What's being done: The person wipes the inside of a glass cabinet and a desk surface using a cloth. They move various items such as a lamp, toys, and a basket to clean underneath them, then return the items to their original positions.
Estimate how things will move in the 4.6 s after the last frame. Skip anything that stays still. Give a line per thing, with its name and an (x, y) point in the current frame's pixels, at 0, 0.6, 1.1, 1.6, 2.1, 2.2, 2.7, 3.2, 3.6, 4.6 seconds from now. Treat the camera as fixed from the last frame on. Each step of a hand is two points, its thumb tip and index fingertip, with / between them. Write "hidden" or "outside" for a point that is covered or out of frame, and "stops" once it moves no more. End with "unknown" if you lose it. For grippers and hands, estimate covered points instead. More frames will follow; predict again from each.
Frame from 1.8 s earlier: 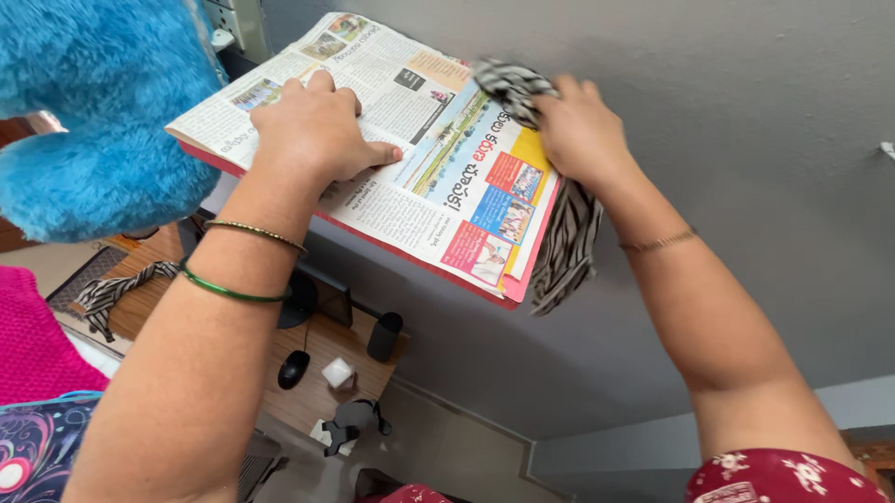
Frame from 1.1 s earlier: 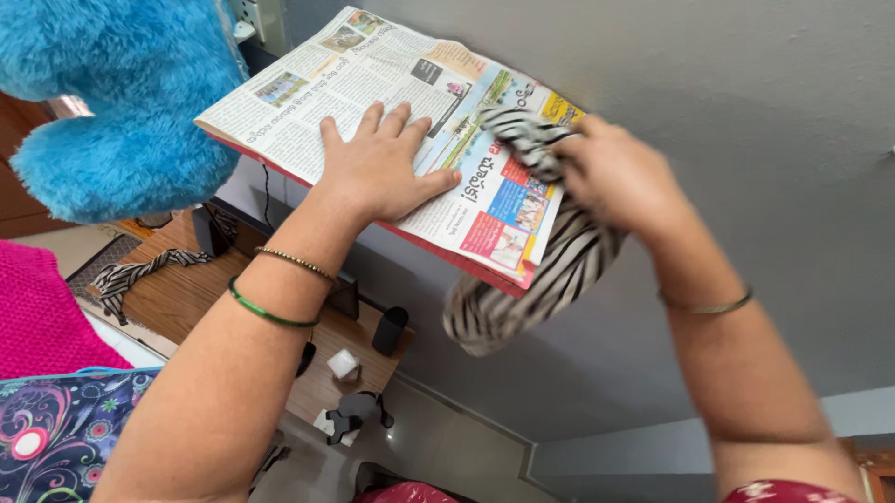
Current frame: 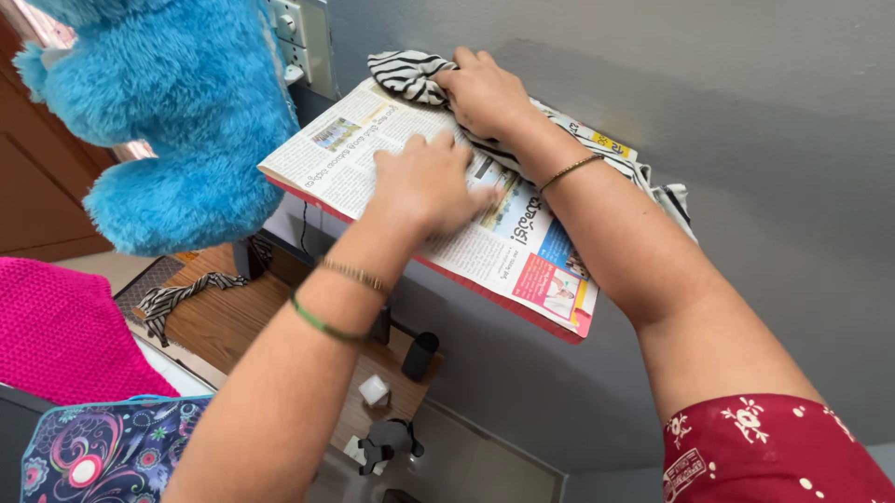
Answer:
zebra-striped wiping cloth: (427, 81) (468, 81) (574, 128) (655, 251) (618, 396) (535, 397) (324, 485) outside outside outside
left hand: (496, 197)/(460, 167) (514, 165)/(455, 100) (517, 174)/(472, 113) (521, 162)/(479, 87) (570, 199)/(547, 162) (502, 261)/(558, 227) (278, 501)/(281, 474) outside outside outside
right hand: (451, 94)/(434, 84) (499, 105)/(481, 90) (591, 145)/(578, 131) (681, 201)/(679, 175) (651, 411)/(669, 367) (560, 436)/(580, 400) (329, 437)/(321, 423) outside outside outside

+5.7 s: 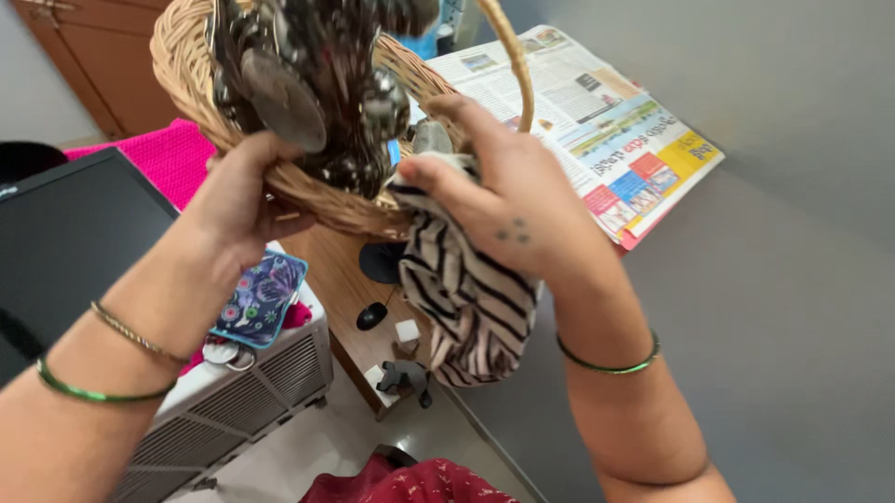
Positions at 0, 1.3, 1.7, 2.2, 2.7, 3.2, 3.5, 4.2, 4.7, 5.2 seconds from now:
zebra-striped wiping cloth: (464, 286) (690, 230) (652, 225) (657, 224) (676, 213) (465, 379) (384, 407) (351, 370) (359, 349) (366, 308)
wicker basket with metal clock: (319, 105) (574, 92) (574, 95) (567, 94) (564, 102) (608, 150) stops
left hand: (292, 143)/(313, 154) (555, 78)/(539, 106) (525, 83)/(510, 82) (519, 93)/(495, 73) (513, 104)/(460, 96) (426, 319)/(431, 312) (383, 388)/(383, 383) (360, 370)/(349, 361) (369, 350)/(356, 338) (400, 320)/(383, 290)
right hand: (425, 163)/(435, 107) (699, 83)/(717, 85) (614, 87)/(617, 80) (621, 84)/(608, 67) (703, 100)/(722, 79) (479, 339)/(488, 326) (418, 391)/(409, 373) (418, 367)/(430, 339) (412, 349)/(418, 334) (391, 340)/(401, 318)

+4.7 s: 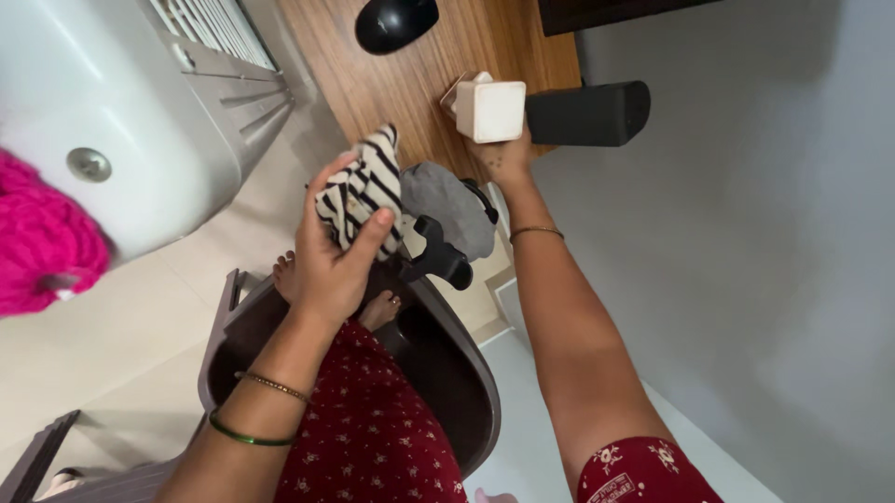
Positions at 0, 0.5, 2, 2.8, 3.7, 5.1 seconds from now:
zebra-striped wiping cloth: (364, 196) (449, 223) hidden hidden hidden hidden
left hand: (392, 210)/(358, 153) (570, 311)/(570, 181) unknown
right hand: (461, 126)/(484, 95) (471, 249)/(522, 180) unknown

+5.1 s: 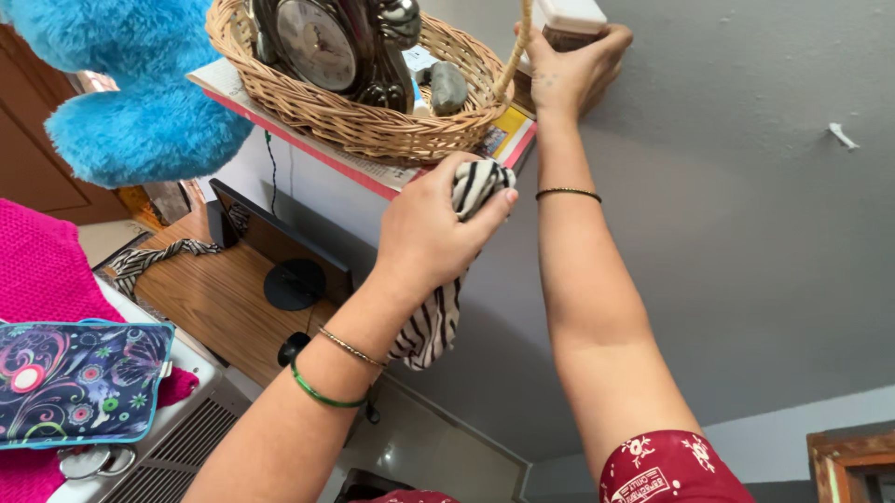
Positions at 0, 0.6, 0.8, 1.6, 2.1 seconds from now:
zebra-striped wiping cloth: (461, 231) (460, 236) (454, 243) (364, 320) (261, 469)
left hand: (512, 195)/(489, 176) (512, 192)/(485, 173) (510, 194)/(483, 175) (371, 305)/(365, 275) (229, 445)/(224, 433)
right hand: (527, 20)/(606, 21) (523, 36)/(587, 11) (525, 44)/outside (383, 382)/(388, 351) (282, 485)/(279, 455)

